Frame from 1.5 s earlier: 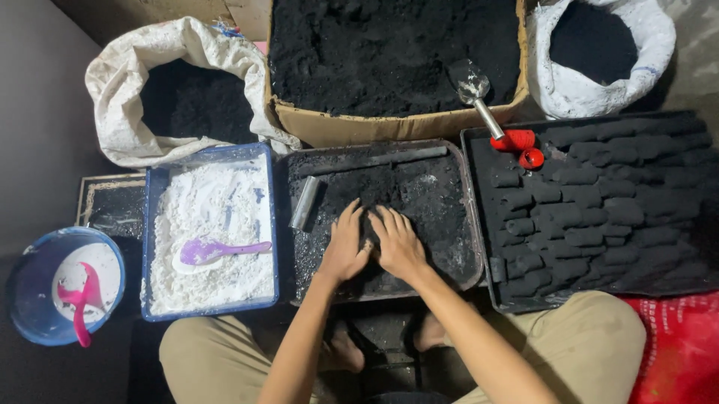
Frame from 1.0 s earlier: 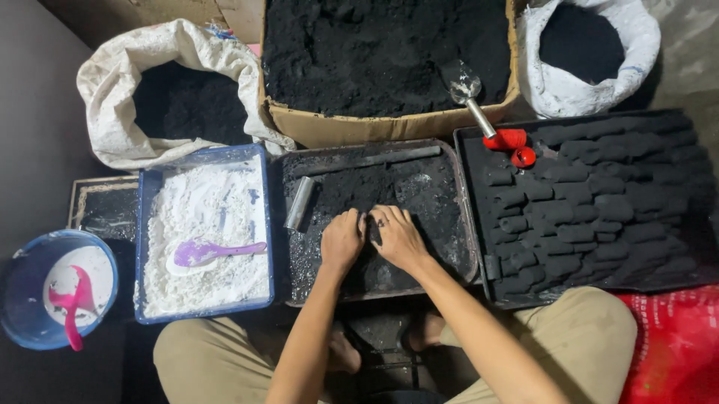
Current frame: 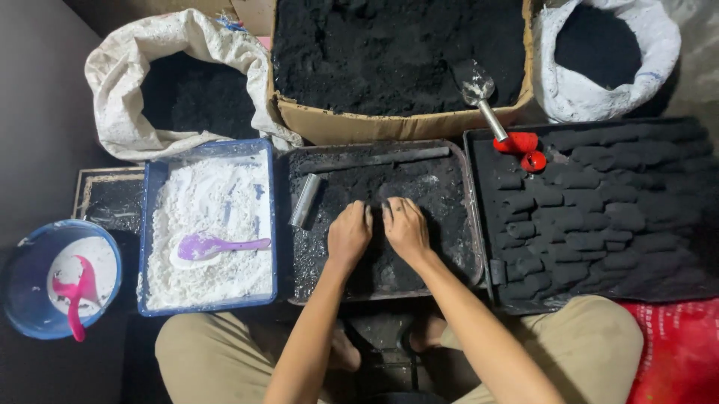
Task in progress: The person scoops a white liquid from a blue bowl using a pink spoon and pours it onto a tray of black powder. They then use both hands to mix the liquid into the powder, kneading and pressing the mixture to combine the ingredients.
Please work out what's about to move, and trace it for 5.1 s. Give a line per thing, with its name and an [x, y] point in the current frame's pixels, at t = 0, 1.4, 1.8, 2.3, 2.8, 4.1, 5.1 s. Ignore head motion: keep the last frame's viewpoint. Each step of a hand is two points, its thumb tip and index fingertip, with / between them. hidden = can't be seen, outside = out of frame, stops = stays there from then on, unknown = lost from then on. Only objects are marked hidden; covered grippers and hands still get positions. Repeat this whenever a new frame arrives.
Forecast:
left hand: [369, 210]/[362, 218] [374, 233]/[348, 206] [364, 233]/[361, 209] [374, 256]/[342, 232] [370, 262]/[357, 227] [338, 252]/[339, 236] [370, 254]/[346, 210]
right hand: [382, 210]/[384, 203] [379, 245]/[393, 205] [381, 240]/[381, 212] [379, 265]/[404, 221] [386, 257]/[381, 221] [382, 215]/[392, 216] [359, 238]/[375, 198]

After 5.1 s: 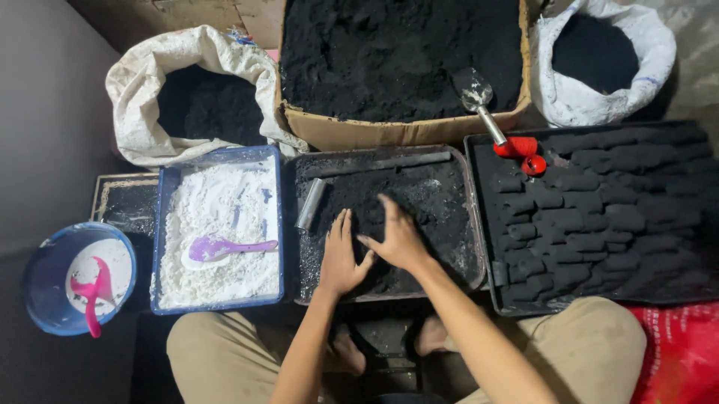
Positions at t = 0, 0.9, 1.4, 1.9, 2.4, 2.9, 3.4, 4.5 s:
damp black powder mixture: [373, 230] [384, 228] [382, 224] [390, 222] [383, 223] [380, 226] [382, 227] [388, 228]
left hand: [374, 254]/[351, 211] [389, 226]/[376, 223] [374, 196]/[359, 178] [385, 238]/[377, 215] [382, 255]/[360, 215] [366, 262]/[350, 218] [351, 254]/[356, 217] [358, 209]/[365, 223]
right hand: [364, 238]/[379, 200] [394, 237]/[400, 213] [395, 237]/[402, 216] [399, 236]/[404, 215] stops

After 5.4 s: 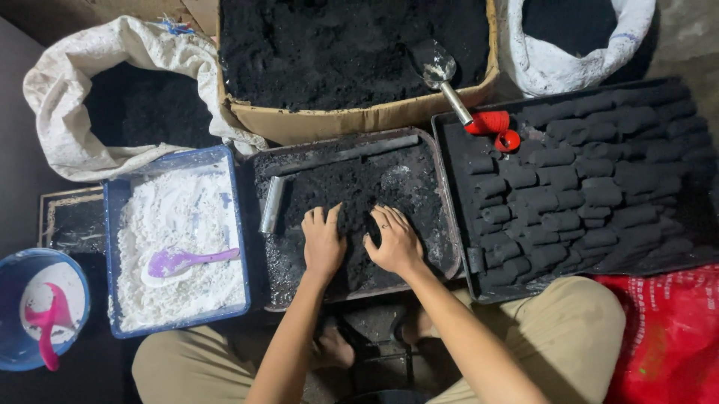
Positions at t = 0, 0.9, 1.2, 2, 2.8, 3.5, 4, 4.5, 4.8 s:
damp black powder mixture: [354, 224] [351, 221] [335, 226] [337, 225] [338, 223] [344, 225] [336, 225] stops
left hand: [343, 233]/[337, 205] [333, 237]/[321, 207] [324, 241]/[321, 211] [324, 239]/[318, 211] stops
right hand: [368, 234]/[371, 211] [355, 255]/[367, 198] [336, 233]/[332, 203] [335, 214]/[350, 177] [361, 235]/[364, 189] [378, 213]/[367, 214] [358, 197]/[359, 194] [347, 210]/[350, 195] [343, 219]/[346, 211]

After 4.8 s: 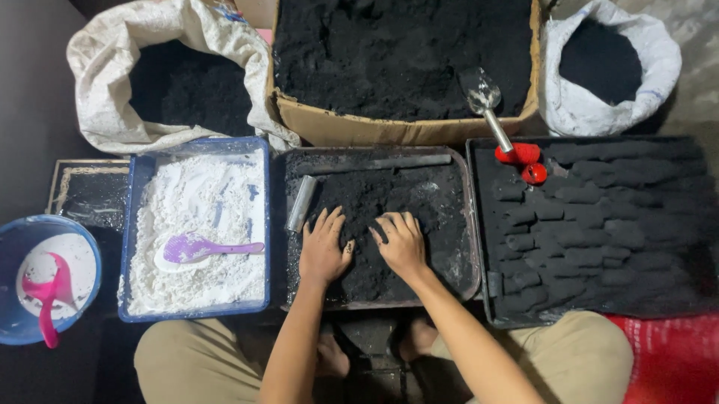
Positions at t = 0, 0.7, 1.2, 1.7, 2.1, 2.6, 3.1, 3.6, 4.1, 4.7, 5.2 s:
left hand: [353, 244]/[345, 221] [374, 258]/[352, 206] [372, 215]/[360, 212] [364, 209]/[356, 222] [370, 236]/[352, 199] [353, 233]/[346, 225] [343, 224]/[342, 210] [378, 251]/[374, 215] [364, 222]/[357, 217] [350, 212]/[341, 221] [346, 224]/[353, 201]
right hand: [373, 231]/[378, 223] [385, 228]/[389, 202] [387, 226]/[388, 210] [389, 225]/[391, 210] [385, 229]/[395, 204] [387, 223]/[393, 224] [366, 251]/[375, 216] [378, 269]/[384, 227] [384, 224]/[389, 215] [408, 211]/[402, 208] [406, 201]/[408, 208]

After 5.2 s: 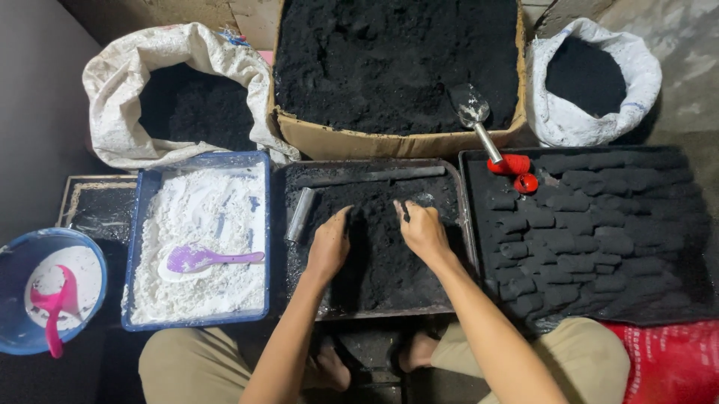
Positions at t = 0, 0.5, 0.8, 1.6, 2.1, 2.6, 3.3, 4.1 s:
left hand: [343, 230]/[350, 208] [345, 229]/[352, 199] [351, 224]/[341, 197] [357, 217]/[349, 222] [354, 228]/[352, 208] [350, 222]/[349, 217] [365, 253]/[354, 217] [358, 238]/[355, 234]
right hand: [400, 207]/[403, 214] [402, 221]/[396, 199] [385, 241]/[399, 202] [393, 215]/[400, 225] [369, 226]/[368, 215] [382, 209]/[384, 204] [392, 252]/[404, 212] [388, 238]/[385, 218]

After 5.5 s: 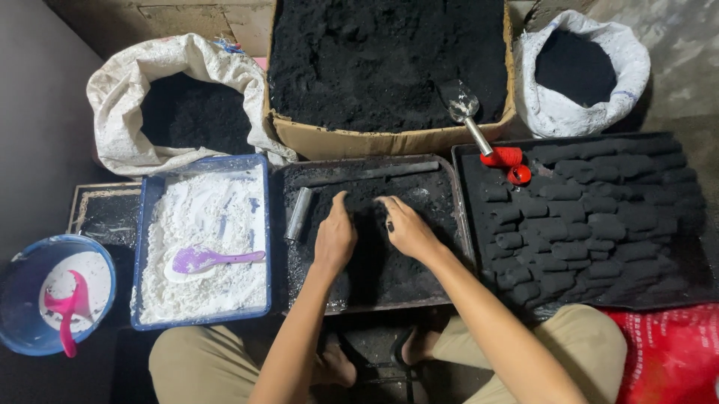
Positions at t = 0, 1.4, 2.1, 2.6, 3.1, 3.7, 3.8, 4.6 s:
left hand: [346, 218]/[345, 197] [356, 224]/[356, 209] [346, 215]/[349, 197] [353, 214]/[357, 195] [365, 235]/[347, 206] [347, 232]/[350, 217] [347, 234]/[345, 228] [341, 218]/[346, 211]
right hand: [387, 221]/[379, 200] [395, 204]/[393, 196] [393, 203]/[387, 194] [390, 205]/[392, 200] [380, 262]/[394, 207] [384, 236]/[377, 216] [383, 233]/[379, 217] [390, 210]/[385, 194]

